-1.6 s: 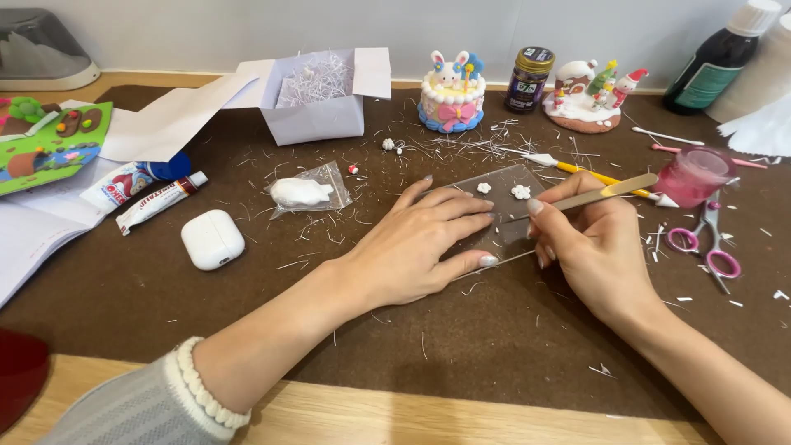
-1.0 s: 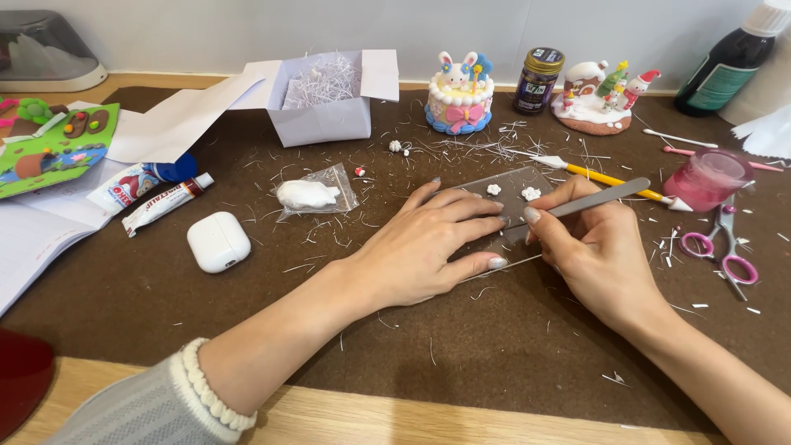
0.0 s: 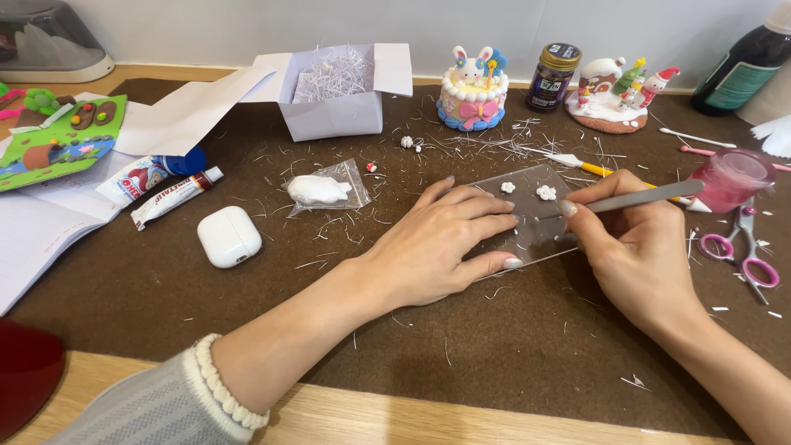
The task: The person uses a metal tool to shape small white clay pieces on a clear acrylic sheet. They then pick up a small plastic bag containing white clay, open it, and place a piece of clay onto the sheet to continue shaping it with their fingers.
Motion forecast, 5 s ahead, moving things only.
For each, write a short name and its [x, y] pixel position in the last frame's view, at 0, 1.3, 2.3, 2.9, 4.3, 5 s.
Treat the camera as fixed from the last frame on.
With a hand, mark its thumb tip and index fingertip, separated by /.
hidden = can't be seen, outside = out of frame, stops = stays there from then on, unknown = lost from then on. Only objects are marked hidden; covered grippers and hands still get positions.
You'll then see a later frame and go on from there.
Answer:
metal tweezers: [620, 201] [602, 215] [625, 208] [640, 201] [645, 212] [611, 213]
right hand: [567, 205]/[570, 212] [555, 218]/[555, 228] [570, 209]/[570, 215] [595, 215]/[593, 221] [583, 222]/[584, 232] [555, 224]/[552, 219]

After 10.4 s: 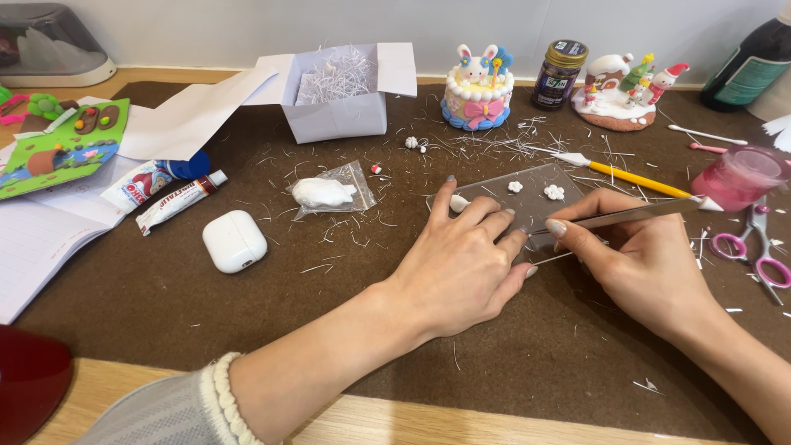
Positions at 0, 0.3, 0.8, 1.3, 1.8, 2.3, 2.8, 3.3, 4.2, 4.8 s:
metal tweezers: [615, 218] [617, 217] [615, 220] [614, 219] [614, 219] [614, 220] [692, 194] [700, 192] [683, 199] [630, 224]
right hand: [556, 225]/[556, 234] [559, 224]/[558, 235] [559, 227]/[555, 233] [558, 228]/[552, 234] [558, 227]/[552, 229] [559, 227]/[554, 229] [619, 204]/[618, 215] [621, 202]/[623, 212] [619, 212]/[616, 217] [566, 236]/[573, 239]

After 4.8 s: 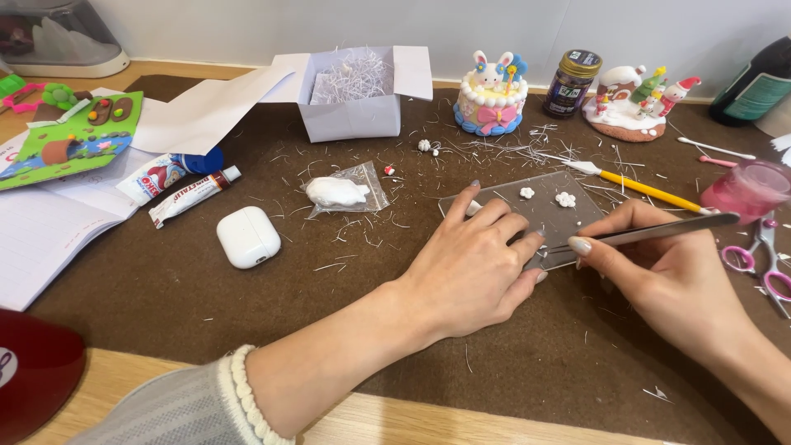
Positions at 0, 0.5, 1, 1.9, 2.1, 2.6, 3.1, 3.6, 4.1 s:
metal tweezers: [643, 234] [636, 242] [635, 243] [637, 240] [638, 241] [637, 240] [702, 208] [672, 214] [674, 219]
tiny white clay star piece: [543, 250] [543, 248] [544, 250] [544, 250] [543, 251] [543, 250] [532, 234] stops
left hand: [539, 274]/[532, 244] [540, 275]/[527, 251] [541, 276]/[526, 252] [540, 277]/[525, 254] [541, 276]/[526, 254] [540, 276]/[526, 254] [538, 276]/[518, 248] [525, 247]/[521, 241] [525, 253]/[520, 249]
right hand: [577, 243]/[584, 246] [573, 247]/[577, 245] [574, 246]/[580, 246] [569, 244]/[579, 251] [569, 243]/[581, 251] [570, 242]/[581, 252] [627, 208]/[639, 219] [606, 214]/[616, 221] [599, 216]/[611, 227]

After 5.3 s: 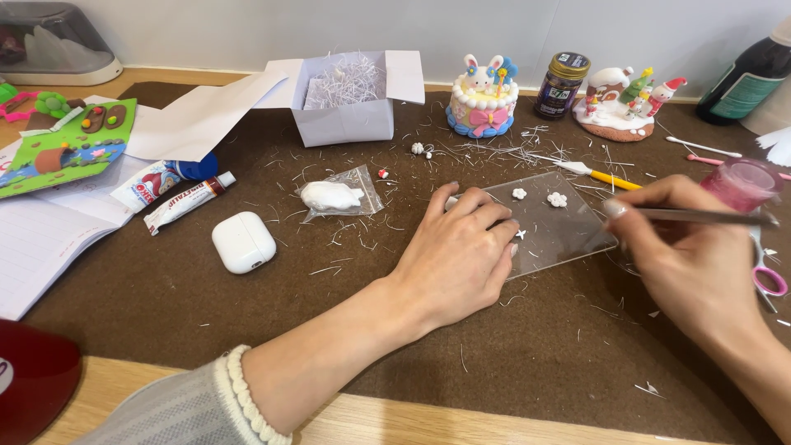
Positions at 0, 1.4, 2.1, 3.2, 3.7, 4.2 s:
metal tweezers: [682, 215] [659, 226] [679, 215] [647, 243] [648, 245] [640, 247]
left hand: [512, 248]/[509, 235] [542, 245]/[540, 242] [534, 243]/[532, 243] stops
right hand: [612, 207]/[617, 208] [605, 220]/[562, 202] [624, 207]/[587, 197] [578, 239]/[560, 212] [574, 240]/[560, 211] [569, 241]/[555, 210]

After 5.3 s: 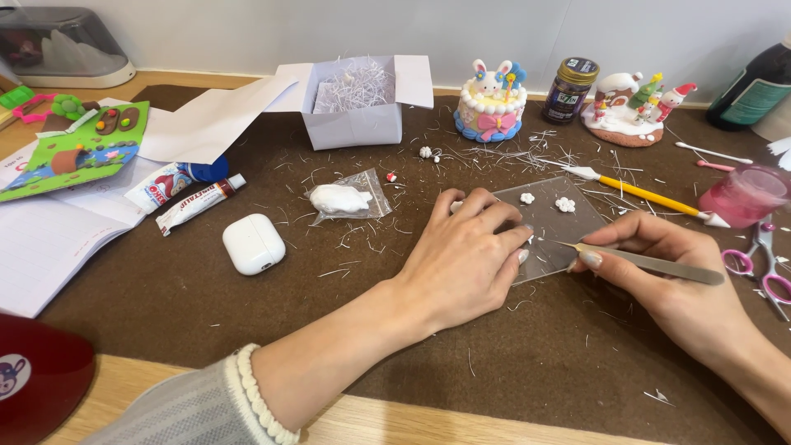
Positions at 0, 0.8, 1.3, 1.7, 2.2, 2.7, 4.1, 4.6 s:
metal tweezers: [635, 260] [627, 258] [636, 259] [622, 262] [624, 261] [627, 260] [608, 286] [586, 287]
left hand: [523, 255]/[525, 237] [521, 256]/[521, 244] [521, 257]/[524, 245] [524, 257]/[526, 244] [522, 258]/[526, 244] [525, 257]/[527, 244] [476, 230]/[507, 214] [477, 230]/[504, 216]
right hand: [586, 255]/[588, 252] [582, 255]/[582, 255] [586, 253]/[588, 237] [577, 257]/[583, 263] [577, 253]/[583, 261] [581, 251]/[587, 259] [578, 269]/[551, 239] [559, 277]/[537, 244]

